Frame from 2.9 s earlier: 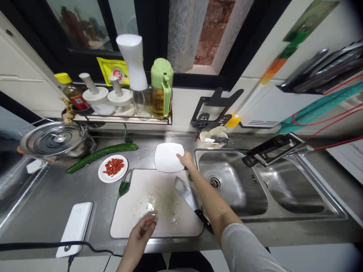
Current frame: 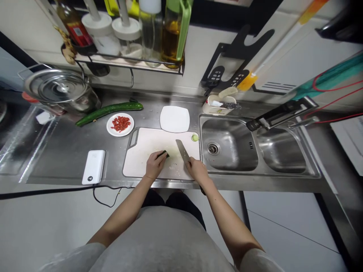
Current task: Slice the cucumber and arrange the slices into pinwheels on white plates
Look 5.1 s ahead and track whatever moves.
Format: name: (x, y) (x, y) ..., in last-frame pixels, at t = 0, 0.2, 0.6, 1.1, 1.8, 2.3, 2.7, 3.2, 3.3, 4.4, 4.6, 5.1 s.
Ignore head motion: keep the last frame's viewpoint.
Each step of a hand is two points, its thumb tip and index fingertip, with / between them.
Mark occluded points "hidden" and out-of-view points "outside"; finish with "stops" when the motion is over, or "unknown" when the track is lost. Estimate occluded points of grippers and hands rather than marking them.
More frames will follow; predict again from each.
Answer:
black-handled kitchen knife: (185, 156) (182, 155) (173, 156) (172, 157) (172, 158) (170, 157) (170, 156) (169, 155) (169, 155) (190, 160) (192, 157) (175, 154)
left hand: (165, 157)/(167, 153) (165, 158)/(167, 154) (164, 158)/(167, 155) (165, 158)/(167, 155) (165, 159)/(168, 155) (164, 158)/(168, 154) (165, 158)/(168, 154) (165, 159)/(167, 155) (165, 159)/(167, 155) (165, 139)/(165, 140) (164, 138)/(164, 138) (163, 157)/(165, 152)
right hand: (189, 162)/(190, 162) (186, 161)/(187, 162) (179, 165)/(180, 164) (178, 167)/(179, 166) (179, 168)/(179, 167) (179, 168)/(177, 166) (178, 167)/(176, 165) (177, 167)/(175, 164) (178, 166)/(176, 164) (197, 167)/(196, 159) (197, 165)/(196, 162) (181, 162)/(181, 161)

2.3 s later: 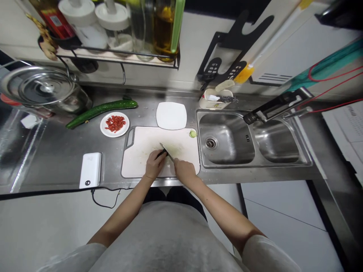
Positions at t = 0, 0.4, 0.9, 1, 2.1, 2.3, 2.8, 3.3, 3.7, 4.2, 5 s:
black-handled kitchen knife: (170, 156) (169, 155) (168, 154) (168, 154) (189, 157) (191, 155) (174, 153) (171, 155) (170, 155) (172, 159) (169, 155)
left hand: (164, 157)/(167, 153) (164, 157)/(167, 153) (164, 158)/(166, 153) (164, 158)/(166, 153) (163, 138)/(163, 138) (162, 136)/(162, 136) (162, 156)/(163, 150) stops
right hand: (179, 166)/(177, 164) (178, 165)/(176, 163) (177, 165)/(175, 162) (178, 164)/(176, 162) (196, 164)/(195, 156) (197, 162)/(195, 158) (180, 160)/(180, 158) (178, 163)/(178, 162) (178, 164)/(178, 163) (180, 167)/(179, 166) (177, 164)/(176, 163)

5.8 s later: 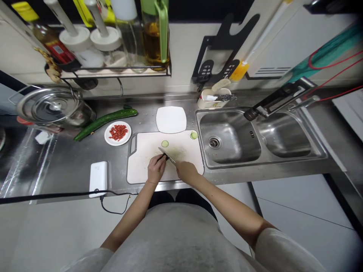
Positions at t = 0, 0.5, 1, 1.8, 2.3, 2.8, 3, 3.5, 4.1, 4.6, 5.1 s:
black-handled kitchen knife: (170, 158) (168, 157) (181, 154) (186, 154) (197, 157) (190, 152) (181, 154) (171, 158) (174, 162) (175, 163) (171, 160)
thin cucumber slice: hidden hidden (174, 150) (174, 145) (169, 144) stops
left hand: (165, 161)/(166, 156) (164, 161)/(166, 156) (159, 157)/(157, 149) (172, 144)/(171, 144) (167, 142)/(168, 142) (158, 144)/(159, 143) (162, 157)/(164, 154) (164, 161)/(167, 157) stops
right hand: (178, 167)/(177, 166) (177, 166)/(176, 165) (188, 160)/(186, 155) (195, 157)/(190, 149) (207, 164)/(205, 156) (193, 160)/(193, 164) (185, 162)/(185, 164) (180, 167)/(179, 166) (184, 171)/(182, 170) (183, 172)/(182, 171) (179, 169)/(178, 167)

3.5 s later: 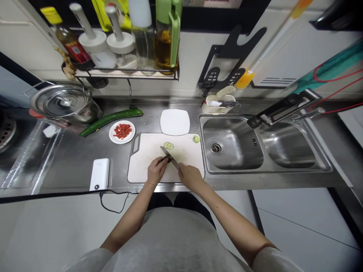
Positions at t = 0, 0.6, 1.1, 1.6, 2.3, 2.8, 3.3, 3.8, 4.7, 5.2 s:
black-handled kitchen knife: (172, 159) (175, 164) (176, 165) (172, 161) (169, 158) (170, 157) (188, 158) (189, 163) (195, 156) (175, 159)
thin cucumber slice: hidden hidden hidden hidden hidden hidden (180, 153) (179, 147) (173, 147) (173, 147)
left hand: (166, 163)/(168, 159) (165, 163)/(168, 159) (165, 163)/(168, 159) (165, 163)/(168, 159) (165, 163)/(168, 158) (165, 162)/(167, 158) (173, 151)/(174, 146) (177, 147)/(176, 146) (160, 150)/(161, 148) (166, 163)/(168, 158)
right hand: (181, 169)/(180, 168) (184, 174)/(183, 173) (184, 174)/(182, 173) (180, 171)/(178, 170) (175, 166)/(174, 166) (178, 166)/(177, 165) (194, 161)/(190, 152) (200, 166)/(196, 158) (196, 165)/(195, 165) (181, 166)/(183, 165)

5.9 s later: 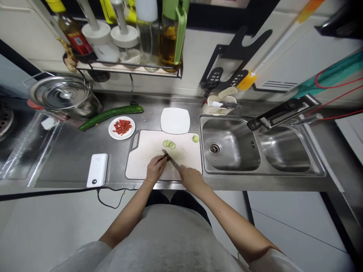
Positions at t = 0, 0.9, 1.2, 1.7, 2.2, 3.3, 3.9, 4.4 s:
black-handled kitchen knife: (174, 163) (171, 160) (170, 159) (169, 158) (178, 158) (195, 167) (203, 169) (180, 158)
small cucumber sliver: hidden hidden hidden hidden (173, 156) (187, 157) (200, 138) (197, 138)
left hand: (165, 162)/(168, 158) (165, 162)/(168, 157) (165, 162)/(168, 157) (165, 162)/(167, 158) (159, 156)/(159, 152) (187, 156)/(187, 155) (198, 134)/(199, 135) (163, 157)/(165, 153)
right hand: (182, 172)/(181, 171) (178, 169)/(177, 169) (176, 167)/(175, 166) (175, 167)/(175, 167) (188, 167)/(185, 162) (205, 170)/(200, 163) (214, 177)/(212, 170) (186, 165)/(186, 165)

